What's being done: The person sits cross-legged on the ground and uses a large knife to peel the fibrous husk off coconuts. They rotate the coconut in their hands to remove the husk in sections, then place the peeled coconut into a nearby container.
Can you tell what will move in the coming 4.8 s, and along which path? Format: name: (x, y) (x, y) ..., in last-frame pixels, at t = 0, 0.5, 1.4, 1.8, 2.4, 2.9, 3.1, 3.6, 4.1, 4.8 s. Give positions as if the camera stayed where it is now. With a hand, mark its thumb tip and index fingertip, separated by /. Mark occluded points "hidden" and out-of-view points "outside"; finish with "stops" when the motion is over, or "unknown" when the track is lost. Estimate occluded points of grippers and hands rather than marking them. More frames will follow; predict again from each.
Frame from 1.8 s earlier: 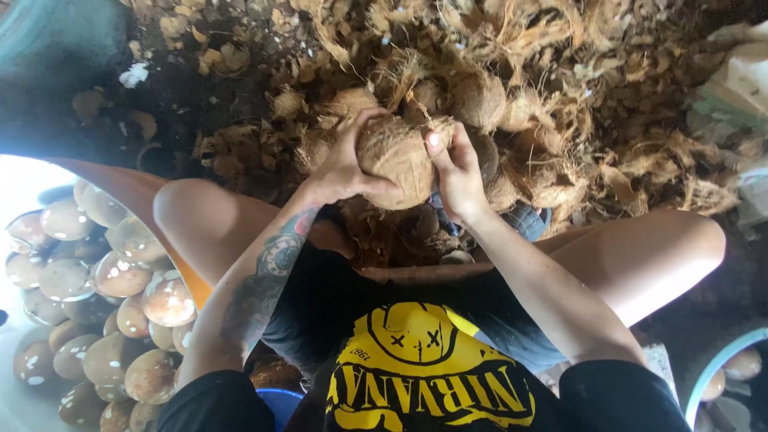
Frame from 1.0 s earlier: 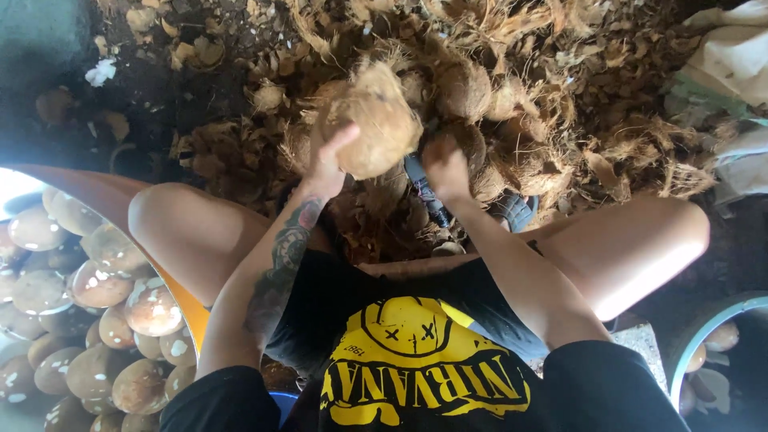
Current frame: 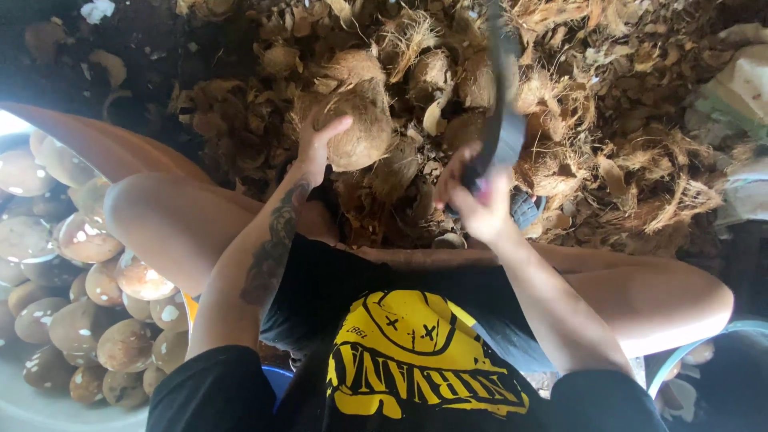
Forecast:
brown coconut: (354, 125) (357, 146) (371, 145) (373, 146) (409, 174) (411, 180) (403, 162) (405, 152) (419, 155) (384, 159)
large curved knife: (502, 120) (440, 171) (442, 161) (462, 202) stops
left hand: (352, 115)/(333, 98) (360, 125)/(352, 108) (351, 140)/(351, 106) (352, 138)/(355, 108) (438, 176)/(428, 136) (423, 185)/(415, 142) (420, 168)/(401, 124) (414, 153)/(391, 109) (426, 160)/(417, 111) (361, 136)/(359, 124)
right hand: (448, 182)/(448, 181) (424, 230)/(425, 244) (421, 188)/(444, 172) (412, 144)/(407, 150) (421, 125)/(423, 130) (485, 117)/(479, 96) (414, 148)/(419, 133) (428, 111)/(430, 108) (480, 111)/(472, 118) (532, 127)/(561, 124)

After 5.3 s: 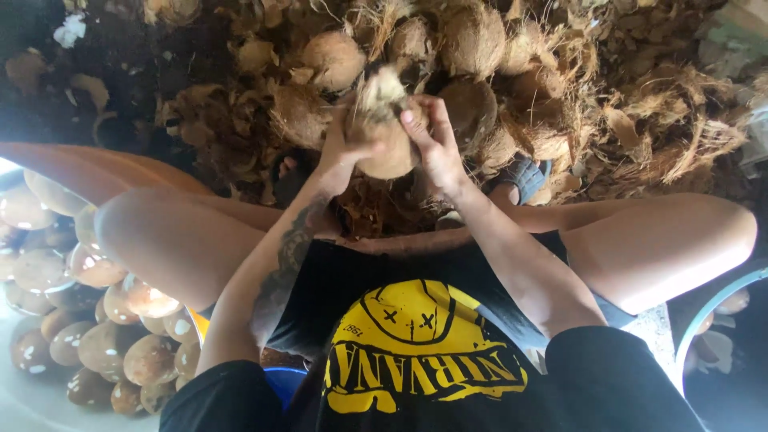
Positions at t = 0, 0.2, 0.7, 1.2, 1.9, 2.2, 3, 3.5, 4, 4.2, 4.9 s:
brown coconut: (384, 137) (381, 142) (390, 149) (381, 145) (393, 175) (399, 174) (388, 161) (384, 164) (371, 131) (383, 130) (333, 116)
large curved knife: (438, 190) (438, 190) (438, 190) (438, 190) (438, 190) (438, 190) (438, 190) (438, 190) (430, 155) (428, 146) (424, 127)
left hand: (392, 143)/(362, 90) (398, 152)/(374, 100) (402, 180)/(386, 110) (386, 156)/(363, 102) (397, 165)/(398, 127) (405, 168)/(406, 116) (383, 167)/(393, 115) (375, 170)/(385, 117) (350, 132)/(356, 85) (362, 111)/(363, 87) (286, 99)/(321, 78)
right hand: (395, 105)/(399, 91) (385, 120)/(396, 93) (417, 92)/(412, 114) (514, 114)/(544, 110) (393, 103)/(385, 117) (404, 90)/(393, 107) (417, 112)/(415, 104) (523, 90)/(516, 89) (420, 96)/(371, 107) (424, 103)/(395, 85) (424, 183)/(441, 151)

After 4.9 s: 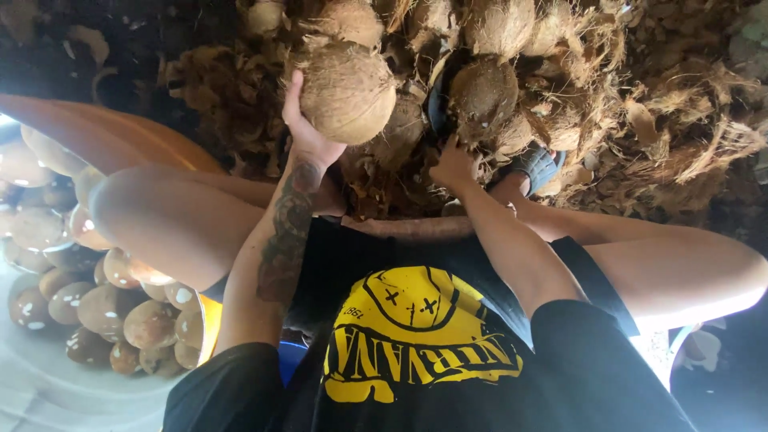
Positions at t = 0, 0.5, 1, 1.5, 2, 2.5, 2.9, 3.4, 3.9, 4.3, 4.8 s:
brown coconut: (347, 94) (343, 97) (353, 98) (355, 96) (353, 106) (354, 114) (356, 112) (359, 102) (355, 112) (351, 108) (360, 113)
large curved knife: (439, 110) (442, 106) (431, 176) (402, 172) (452, 205) (486, 254) (406, 178) (454, 136) (449, 150) (416, 176) (503, 216)
left hand: (299, 72)/(336, 51) (282, 77)/(326, 50) (298, 66)/(344, 54) (319, 76)/(345, 71) (323, 84)/(346, 78) (330, 83)/(330, 93) (327, 86)/(348, 79) (314, 74)/(352, 66) (303, 69)/(350, 66) (312, 85)/(344, 79) (322, 87)/(345, 83)
right hand: (433, 169)/(453, 137) (433, 140)/(437, 143) (423, 200)/(423, 210) (420, 201)/(420, 207) (422, 218)/(415, 220) (419, 223)/(419, 226) (400, 235)/(405, 236) (434, 197)/(432, 203) (439, 199)/(437, 208) (418, 206)/(422, 207) (423, 206)/(423, 206)

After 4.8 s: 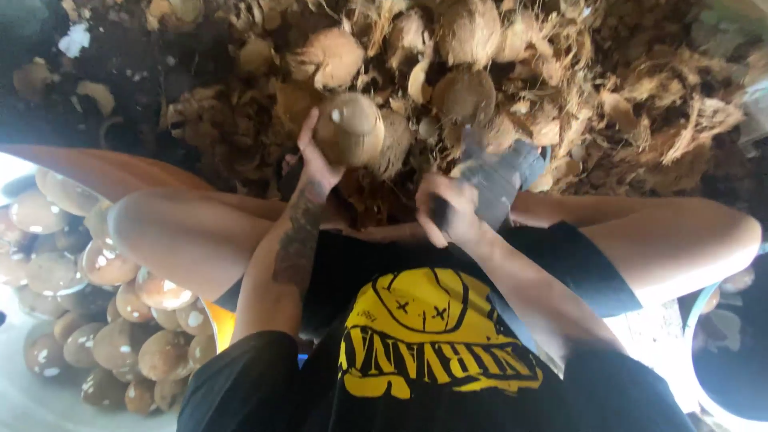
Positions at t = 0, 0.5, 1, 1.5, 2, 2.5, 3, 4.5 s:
brown coconut: (349, 130) (356, 132) (349, 129) (339, 117) (341, 119) (327, 106) (341, 125) (345, 134)
large curved knife: (482, 186) (550, 199) (496, 132) (435, 118) (398, 141) (421, 153) (402, 165) (420, 148)
left hand: (311, 108)/(333, 104) (328, 110)/(343, 105) (315, 106)/(334, 97) (291, 101)/(330, 85) (304, 102)/(330, 92) (276, 99)/(316, 79) (311, 101)/(326, 93) (304, 105)/(336, 98)
right hand: (417, 205)/(417, 205) (419, 200)/(417, 196) (430, 188)/(433, 196) (425, 186)/(431, 205) (414, 208)/(418, 216) (419, 205)/(434, 206) (407, 209)/(417, 212) (427, 201)/(427, 213)

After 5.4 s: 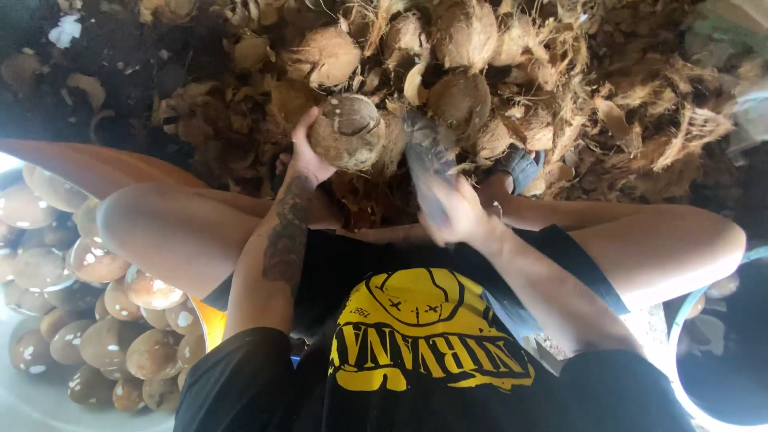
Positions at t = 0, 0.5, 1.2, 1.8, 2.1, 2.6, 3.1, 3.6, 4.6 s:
brown coconut: (348, 131) (355, 123) (342, 115) (334, 116) (336, 112) (341, 126) (340, 128) (341, 117) (343, 130)
large curved knife: (426, 166) (571, 189) (391, 156) (417, 201) (375, 164) (436, 171) (404, 161) (493, 123) (396, 166)
left hand: (316, 109)/(342, 108) (334, 99)/(341, 91) (311, 104)/(325, 92) (298, 95)/(321, 89) (298, 98)/(331, 89) (307, 97)/(339, 97) (309, 110)/(332, 108) (289, 106)/(336, 92) (330, 116)/(338, 105)
right hand: (422, 207)/(423, 209) (416, 198)/(426, 198) (392, 198)/(399, 172) (399, 206)/(398, 208) (398, 213)/(400, 205) (422, 191)/(421, 186) (413, 211)/(416, 212) (431, 195)/(439, 196) (401, 213)/(405, 205)

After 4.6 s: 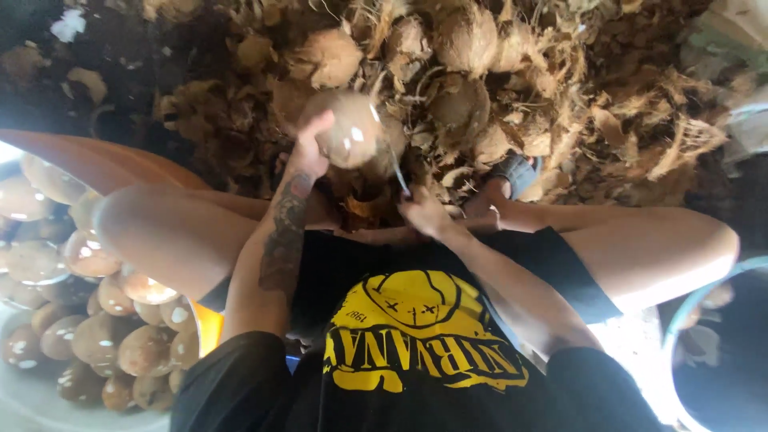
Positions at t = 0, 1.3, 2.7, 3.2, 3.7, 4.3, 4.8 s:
brown coconut: (343, 128) (344, 115) (331, 111) (343, 137) (344, 123) (333, 121) (325, 118)
large curved knife: (395, 166) (422, 161) (394, 158) (502, 212) (471, 172) (399, 109) (402, 143)
cup-shaped coconut shell piece: hidden hidden (388, 96) (407, 107) stops
left hand: (330, 114)/(338, 103) (309, 98)/(324, 92) (292, 94)/(322, 87) (315, 112)/(338, 114) (305, 93)/(333, 94) (293, 101)/(332, 92) (287, 102)/(313, 92)
right hand: (400, 212)/(403, 205) (416, 200)/(413, 201) (397, 204)/(398, 198) (414, 206)/(421, 210) (442, 188)/(430, 195) (406, 168)/(413, 146) (423, 173)/(418, 146)

